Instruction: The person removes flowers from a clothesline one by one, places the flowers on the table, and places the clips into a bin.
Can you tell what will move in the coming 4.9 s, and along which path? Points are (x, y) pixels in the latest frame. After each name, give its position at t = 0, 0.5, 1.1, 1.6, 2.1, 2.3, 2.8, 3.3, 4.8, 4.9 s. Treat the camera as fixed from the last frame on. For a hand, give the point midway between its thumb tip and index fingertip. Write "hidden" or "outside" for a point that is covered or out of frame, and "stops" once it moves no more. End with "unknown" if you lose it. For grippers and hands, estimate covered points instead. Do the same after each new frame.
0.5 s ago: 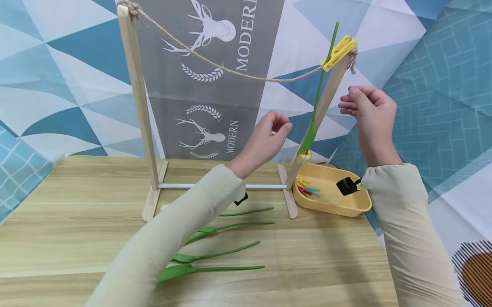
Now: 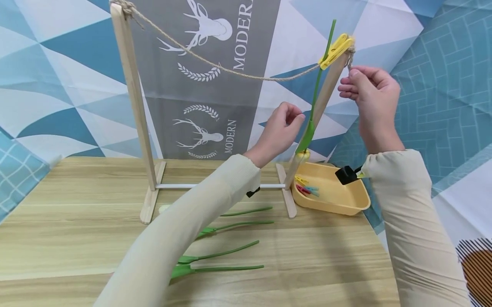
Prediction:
yellow tulip with green stem: (312, 110) (312, 110) (314, 99) (315, 97) (306, 103) (304, 102) (291, 101) (264, 124) (210, 185) (210, 185)
yellow clothespin: (336, 51) (336, 51) (334, 50) (334, 52) (333, 56) (332, 55) (337, 52) (356, 59) (339, 159) (338, 161)
left hand: (299, 114) (310, 105) (313, 93) (319, 86) (315, 84) (314, 84) (301, 89) (280, 123) (233, 185) (232, 185)
right hand: (348, 66) (355, 45) (344, 35) (341, 37) (338, 44) (339, 43) (349, 36) (372, 50) (348, 157) (346, 159)

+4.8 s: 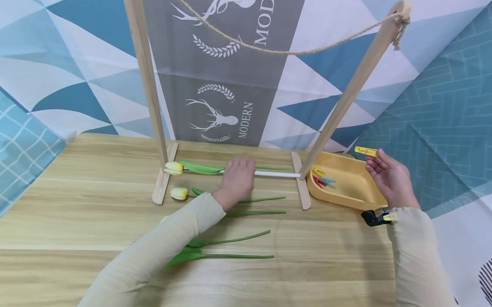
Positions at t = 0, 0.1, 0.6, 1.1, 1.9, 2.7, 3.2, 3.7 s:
yellow tulip with green stem: (223, 171) (222, 171) (222, 173) (224, 176) (223, 183) (221, 186) (219, 187) (216, 186)
yellow clothespin: (366, 152) (365, 154) (354, 162) (343, 166) (337, 170) (330, 175) stops
left hand: (247, 171) (246, 172) (245, 175) (246, 179) (242, 185) (241, 185) (239, 185) (236, 185)
right hand: (376, 151) (374, 153) (359, 163) (348, 167) (340, 170) (333, 177) (334, 176) (339, 172)

